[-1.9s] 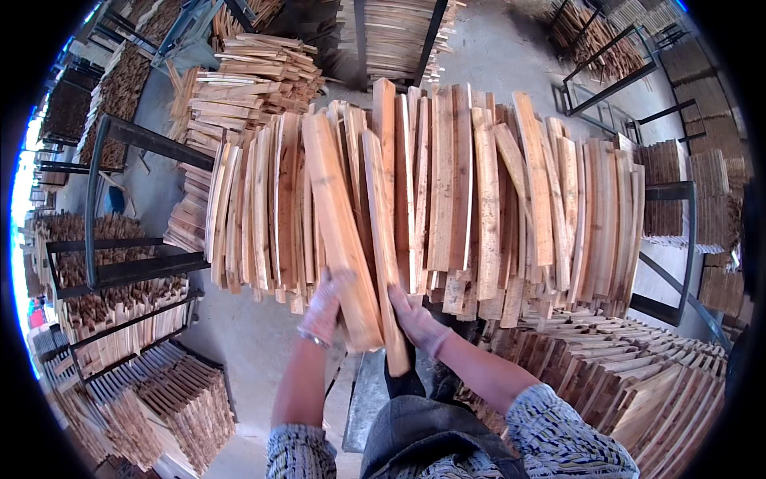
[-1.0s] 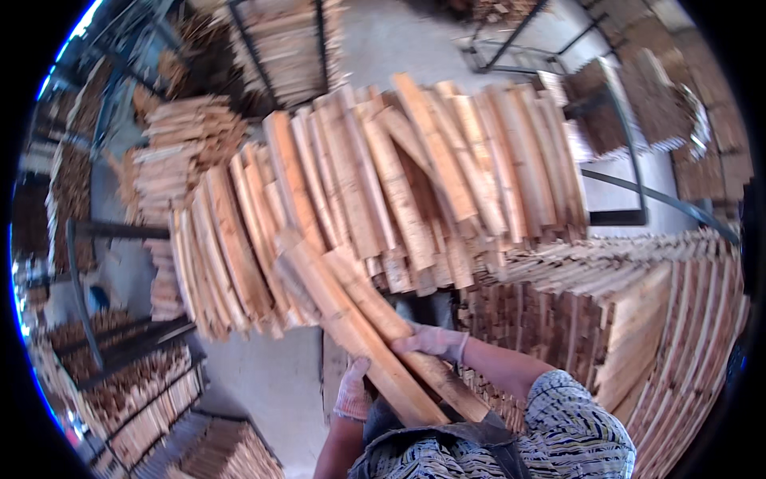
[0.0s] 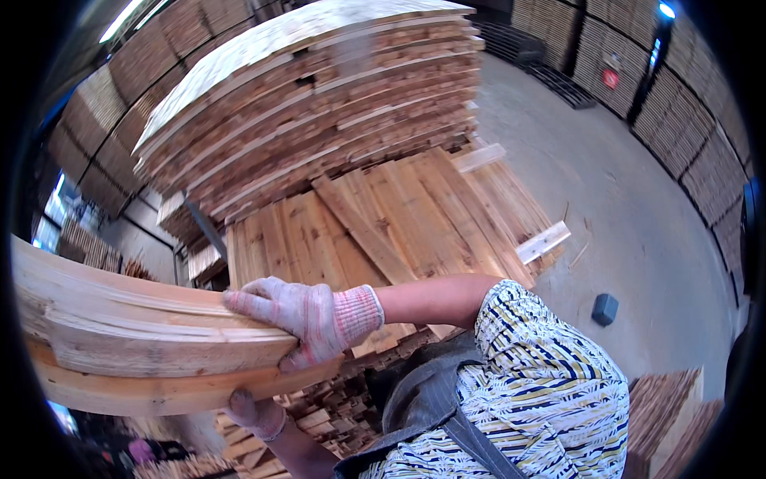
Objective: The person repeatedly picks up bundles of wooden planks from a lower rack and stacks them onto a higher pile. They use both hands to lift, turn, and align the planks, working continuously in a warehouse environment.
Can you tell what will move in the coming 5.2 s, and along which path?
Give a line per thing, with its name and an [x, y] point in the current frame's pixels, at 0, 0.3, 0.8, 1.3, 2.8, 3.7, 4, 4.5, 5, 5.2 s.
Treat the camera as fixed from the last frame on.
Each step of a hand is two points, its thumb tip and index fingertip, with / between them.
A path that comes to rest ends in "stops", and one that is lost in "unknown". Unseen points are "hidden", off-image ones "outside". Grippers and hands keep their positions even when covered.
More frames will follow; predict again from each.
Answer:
bundle of wide orange planks: [168, 386] [221, 333] [325, 244] [421, 248] [469, 217] [507, 194] [526, 179] [520, 184] [524, 189] [524, 189]
bundle of pale wooden planks: [162, 321] [236, 263] [359, 220] [454, 221] [480, 214] stops
narrow brown wooden plank: [363, 230] [363, 230] [363, 230] [363, 230] [363, 230] [363, 230] [363, 230] [382, 258] [358, 270] [324, 274]
thin pale wooden plank: hidden hidden hidden hidden hidden hidden hidden hidden [565, 271] [525, 294]
left hand: [232, 395]/[215, 359] [315, 340]/[297, 321] [334, 237]/[331, 223] [418, 210]/[419, 215] [474, 183]/[470, 190] [379, 258]/[345, 242] [382, 257]/[350, 241] [372, 249]/[337, 240] [349, 243]/[346, 244] [322, 265]/[304, 255]
right hand: [290, 367]/[228, 291] [327, 329]/[317, 249] [358, 253]/[373, 210] [465, 245]/[478, 213] [488, 203]/[475, 201] [511, 200]/[504, 172] [522, 186]/[519, 166] [518, 182]/[524, 162] [582, 256]/[566, 261] [548, 277]/[533, 279]

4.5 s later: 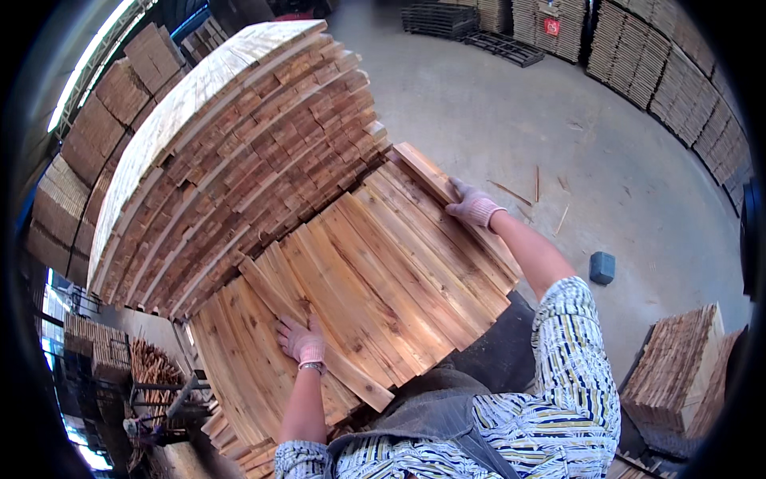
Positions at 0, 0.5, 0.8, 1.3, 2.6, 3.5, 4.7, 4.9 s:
narrow brown wooden plank: [314, 336] [291, 355] [265, 365] [210, 430] [268, 478] [329, 478] outside [112, 452]
thin pale wooden plank: hidden [511, 327] [477, 339] [476, 318] [277, 470] [329, 468] outside [121, 457]
thick orange wooden plank: hidden hidden hidden hidden outside outside [124, 464] [101, 429]
left hand: [312, 317]/[278, 316] [285, 322]/[286, 320] [267, 350]/[253, 338] [212, 420]/[207, 404] [323, 452]/[300, 446] outside [222, 467]/[206, 451] [225, 442]/[207, 424]
right hand: [450, 205]/[456, 174] [538, 291]/[520, 298] [506, 307]/[493, 307] [489, 300]/[495, 284] [342, 459]/[319, 438] [359, 458]/[348, 444] outside/[161, 448] [206, 457]/[164, 411]

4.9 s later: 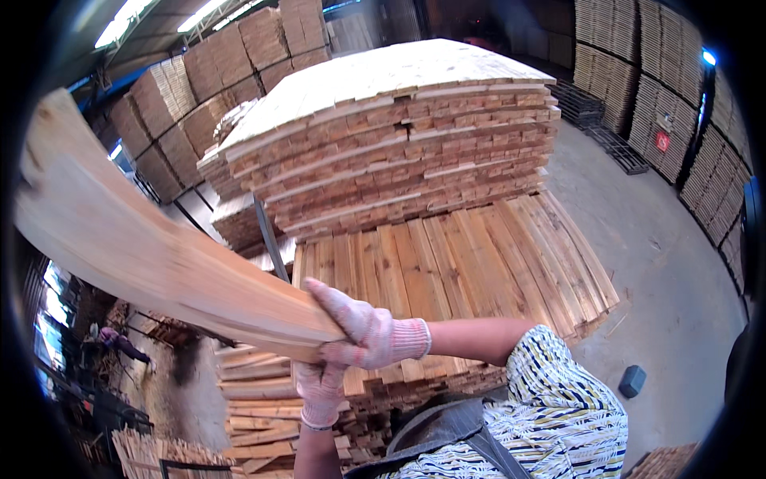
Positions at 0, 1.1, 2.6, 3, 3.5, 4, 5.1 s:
narrow brown wooden plank: [180, 285] [497, 295] [482, 238] [468, 221] [491, 216] stops
thin pale wooden plank: [180, 302] [496, 303] [479, 247] [475, 234] [490, 226] stops
thick orange wooden plank: [168, 257] [339, 256] [361, 258] [361, 240] stops
left hand: [331, 359]/[310, 334] [365, 264]/[360, 244] [366, 258]/[366, 244] [403, 312]/[389, 292] [382, 473]/outside outside outside
right hand: [324, 360]/[311, 284] [536, 300]/[529, 274] [508, 237]/[497, 227] [511, 227]/[497, 210] [423, 429]/[401, 420] [441, 423]/[440, 411] outside

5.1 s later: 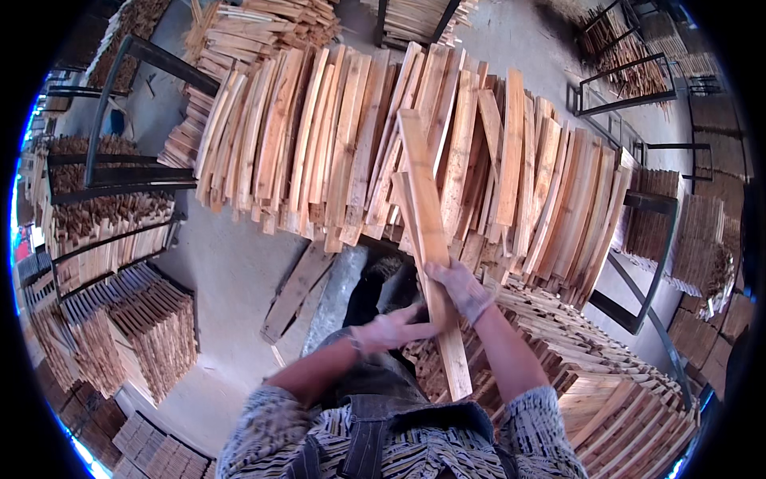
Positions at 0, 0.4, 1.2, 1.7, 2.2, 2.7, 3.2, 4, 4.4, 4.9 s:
pair of tan wooden planks: [431, 239] [472, 274] [478, 272] [522, 293] [633, 439] hidden outside outside outside outside
small bunch of wooden planks: [369, 150] [372, 129] [397, 132] [393, 231] [635, 423] hidden outside [526, 438] [518, 440] [520, 437]
left hand: [429, 318]/[415, 296] [396, 215]/[358, 182] [420, 144]/[393, 119] [375, 207]/[371, 197] [534, 455]/[561, 413] outside outside [515, 430]/[521, 431] [513, 432]/[524, 431] [508, 436]/[515, 432]
right hand: [427, 268]/[428, 265] [453, 348]/[460, 332] [441, 357]/[448, 341] [465, 376]/[470, 348] [492, 467]/[547, 440] outside outside outside outside outside

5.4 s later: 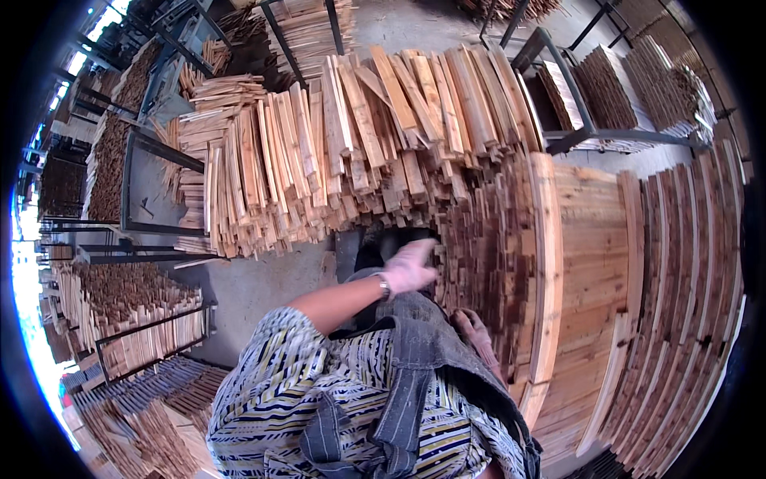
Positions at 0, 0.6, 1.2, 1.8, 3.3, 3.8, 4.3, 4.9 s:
large bundle of wooden planks: [401, 102] [401, 102] [412, 109] [395, 108] [398, 147] [391, 182] [391, 184] [467, 98]
left hand: [433, 271]/[431, 241] [379, 133]/[381, 142] [407, 107]/[392, 120] [385, 93]/[383, 105] [387, 156]/[368, 147] [366, 177]/[362, 191] [357, 187]/[358, 201] [394, 66]/[426, 80]
right hand: [455, 314]/[455, 311] [474, 169]/[459, 185] [457, 154]/[452, 166] [418, 139]/[414, 161] [428, 173]/[415, 182] [399, 225]/[392, 235] [406, 199]/[401, 207] [507, 129]/[502, 111]

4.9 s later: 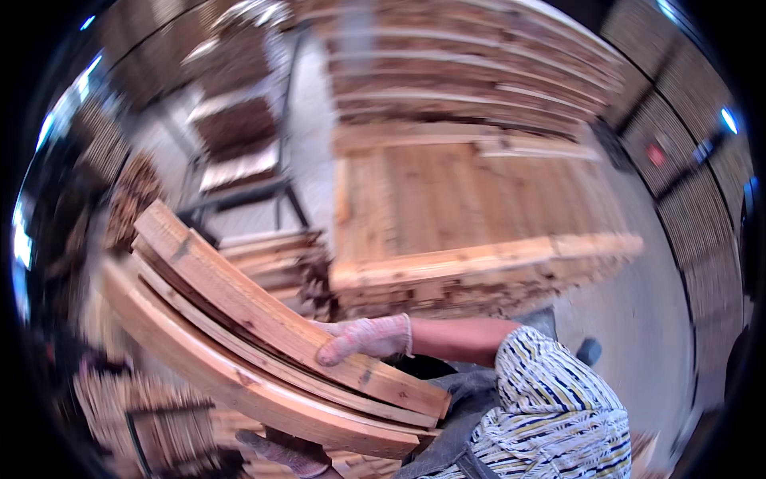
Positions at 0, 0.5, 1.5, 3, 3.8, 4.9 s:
large bundle of wooden planks: [269, 341] [493, 221] [545, 210] [549, 212] [556, 220] [553, 213]
left hand: [255, 430]/[259, 391] [445, 244]/[459, 238] [446, 194]/[414, 191] [412, 189]/[383, 178] [375, 191]/[359, 184] [346, 196]/[339, 198]
right hand: [330, 361]/[293, 331] [534, 241]/[500, 237] [563, 190]/[569, 180] [555, 184]/[561, 169] [415, 200]/[434, 175] [440, 187]/[447, 174]

